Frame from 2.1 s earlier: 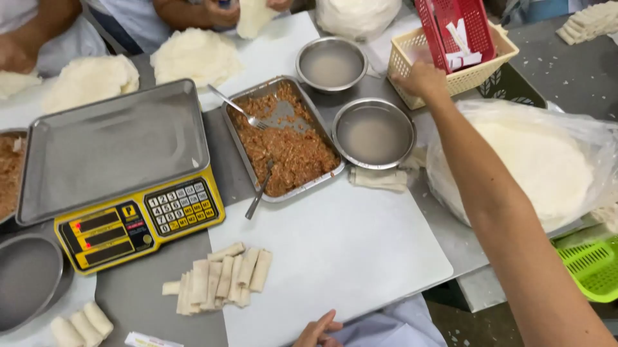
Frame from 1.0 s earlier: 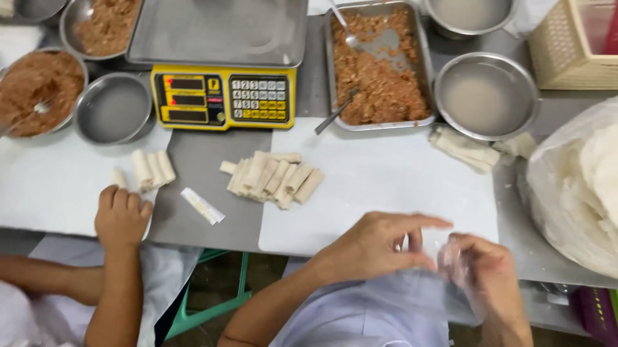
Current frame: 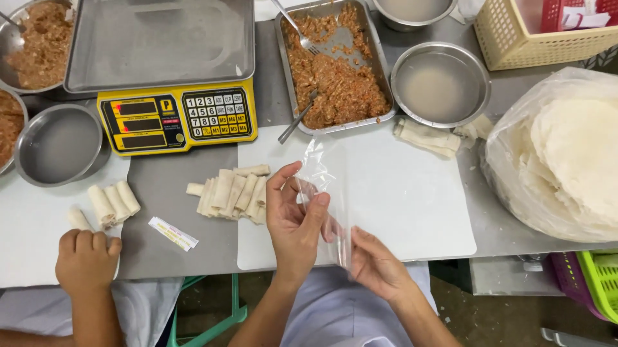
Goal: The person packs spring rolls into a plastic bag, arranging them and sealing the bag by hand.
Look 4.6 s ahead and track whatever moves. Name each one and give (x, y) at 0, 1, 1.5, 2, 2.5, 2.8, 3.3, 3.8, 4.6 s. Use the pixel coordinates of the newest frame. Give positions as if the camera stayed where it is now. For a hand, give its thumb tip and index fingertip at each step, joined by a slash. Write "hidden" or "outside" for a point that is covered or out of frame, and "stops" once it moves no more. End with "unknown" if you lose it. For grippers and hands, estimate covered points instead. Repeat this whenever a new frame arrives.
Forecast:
clear plastic bag: (326, 198) (421, 210) (383, 170) (334, 238) (356, 223) (388, 203) stops
bunch of three spring rolls: hidden hidden hidden hidden hidden hidden (243, 194) (301, 190) (396, 211)
left hand: (324, 195)/(300, 168) (405, 247)/(418, 237) (397, 156)/(398, 144) (384, 221)/(366, 182) (250, 223)/(236, 206) (237, 199)/(215, 170) (207, 191)/(201, 169) (285, 197)/(262, 167) (408, 237)/(391, 184)
right hand: (353, 229)/(336, 228) (428, 233)/(429, 236) (362, 237)/(362, 241) (377, 197)/(377, 193) (402, 175)/(396, 180) (386, 182)/(397, 161) (273, 199)/(261, 196) (323, 176)/(317, 171) (404, 207)/(405, 198)

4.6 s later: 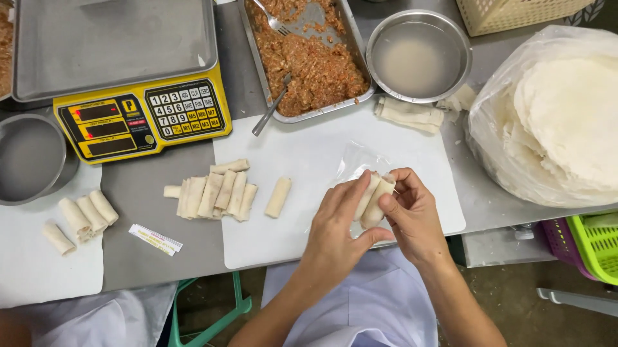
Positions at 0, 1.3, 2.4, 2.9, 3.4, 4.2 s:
bunch of three spring rolls: (375, 200) (406, 209) (403, 192) (403, 186) (414, 76) (439, 46)
left hand: (389, 226)/(367, 173) (292, 199)/(292, 175) (410, 214)/(391, 168) (406, 207)/(407, 152) (426, 77)/(424, 55) (430, 62)/(456, 19)
right hand: (383, 195)/(385, 184) (407, 202)/(394, 180) (448, 186)/(402, 161) (464, 186)/(429, 161) (424, 223)/(429, 213) (339, 280)/(345, 258)

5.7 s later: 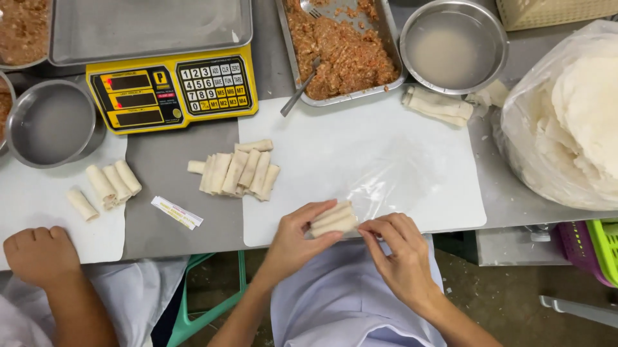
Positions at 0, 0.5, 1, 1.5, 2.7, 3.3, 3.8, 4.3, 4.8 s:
clear plastic bag: (381, 188) (438, 158) (480, 170) (473, 154) (375, 197) (367, 197) (364, 198) (353, 213) (353, 213)
bunch of three spring rolls: (333, 221) (384, 204) (442, 185) (462, 167) (409, 171) (391, 181) (390, 183) (357, 184) (357, 184)
left hand: (341, 236)/(337, 202) (377, 204)/(379, 177) (431, 210)/(443, 187) (433, 183)/(450, 153) (401, 194)/(401, 157) (382, 204)/(377, 166) (368, 198)/(375, 166) (258, 218)/(255, 200) (219, 174)/(220, 152)
right hand: (363, 229)/(362, 226) (375, 189)/(376, 189) (405, 193)/(398, 190) (436, 221)/(454, 196) (351, 269)/(364, 275) (358, 256)/(367, 268) (391, 173)/(386, 162) (363, 156)/(362, 133) (255, 173)/(239, 172)

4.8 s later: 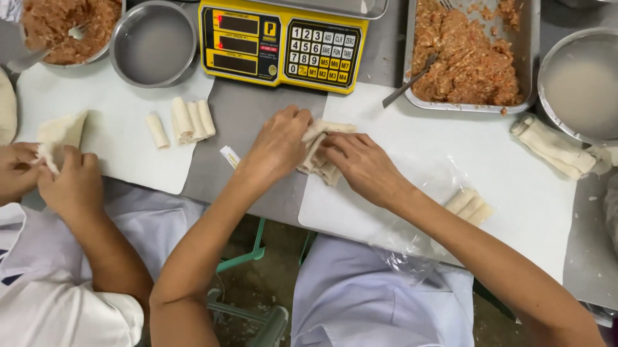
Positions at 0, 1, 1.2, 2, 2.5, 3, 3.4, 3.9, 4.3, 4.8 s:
bunch of three spring rolls: (315, 149) (434, 183) (459, 194) (471, 203) (482, 207) (474, 210) (494, 212) (520, 203) (589, 193) outside
left hand: (300, 149)/(308, 127) (412, 190)/(413, 149) (440, 200)/(452, 162) (408, 198)/(401, 164) (291, 140)/(292, 129) (452, 205)/(444, 174) (492, 216)/(480, 187) (519, 230)/(516, 172) (580, 197)/(597, 150) outside
right hand: (338, 160)/(323, 154) (459, 188)/(437, 163) (477, 203)/(461, 174) (511, 190)/(481, 178) (511, 180)/(485, 181) (478, 206)/(469, 181) (495, 206)/(483, 171) (568, 209)/(514, 178) outside/(611, 198) (539, 223)/(542, 209)

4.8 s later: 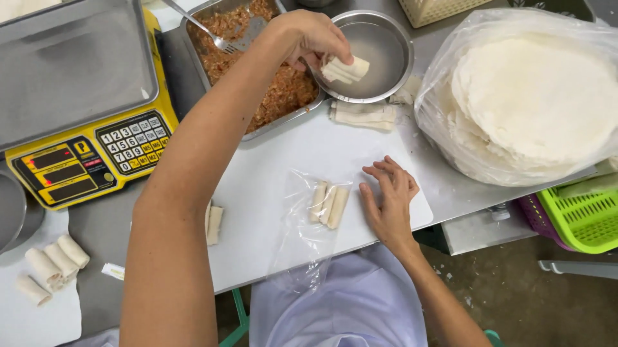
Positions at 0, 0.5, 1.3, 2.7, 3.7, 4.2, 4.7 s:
clear plastic bag: (311, 227) (311, 227) (311, 227) (303, 231) (304, 221) (296, 229) (298, 233)
bunch of three spring rolls: (329, 204) (329, 204) (329, 204) (320, 207) (322, 215) stops
bunch of three spring rolls: (346, 68) (346, 43) hidden (282, 261) (286, 229) (282, 237) (286, 244)
left hand: (349, 63)/(349, 61) (334, 52)/(356, 14) unknown
right hand: (364, 185)/(364, 172) (364, 185)/(363, 175) (363, 191)/(365, 180) (329, 197)/(321, 181) (328, 207)/(326, 195) (296, 290)/(304, 238) (289, 259)/(292, 235)

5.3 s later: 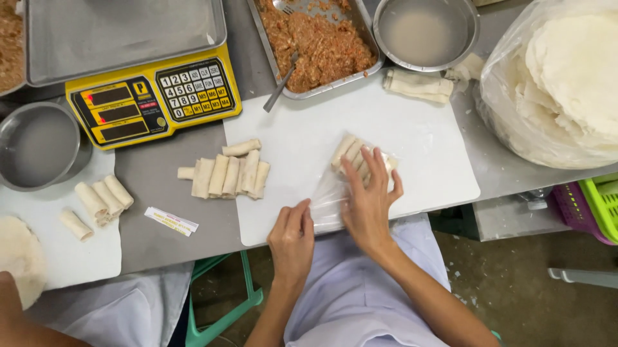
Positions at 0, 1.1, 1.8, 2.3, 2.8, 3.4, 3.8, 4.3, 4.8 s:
clear plastic bag: (346, 181) (343, 178) (347, 172) (352, 163) (348, 159) (307, 176) stops
bunch of three spring rolls: (377, 168) (367, 172) (369, 167) (371, 159) (362, 150) (323, 163) stops
bunch of three spring rolls: (351, 156) (347, 154) (347, 152) (349, 147) (343, 146) (326, 153) stops
small bunch of spring rolls: (254, 176) (254, 176) (254, 176) (254, 176) (254, 176) (254, 176) (254, 176) (264, 190) (274, 189)
single spring roll: (241, 147) (241, 147) (241, 147) (241, 147) (241, 147) (241, 147) (241, 147) (243, 148) (209, 129)
left hand: (305, 210)/(309, 201) (315, 237)/(292, 211) (335, 210)/(337, 191) (343, 192)/(340, 172) (354, 200)/(339, 172) (197, 222)/(195, 203) (180, 177)/(190, 152) (230, 163)/(234, 140) (204, 135)/(206, 112)
right hand: (345, 192)/(343, 161) (377, 146)/(369, 143) (372, 142)/(359, 138) (378, 155)/(368, 124) (352, 156)/(348, 121) (327, 189)/(321, 142) (262, 192)/(224, 179) (267, 189)/(257, 185) (283, 191)/(255, 176)

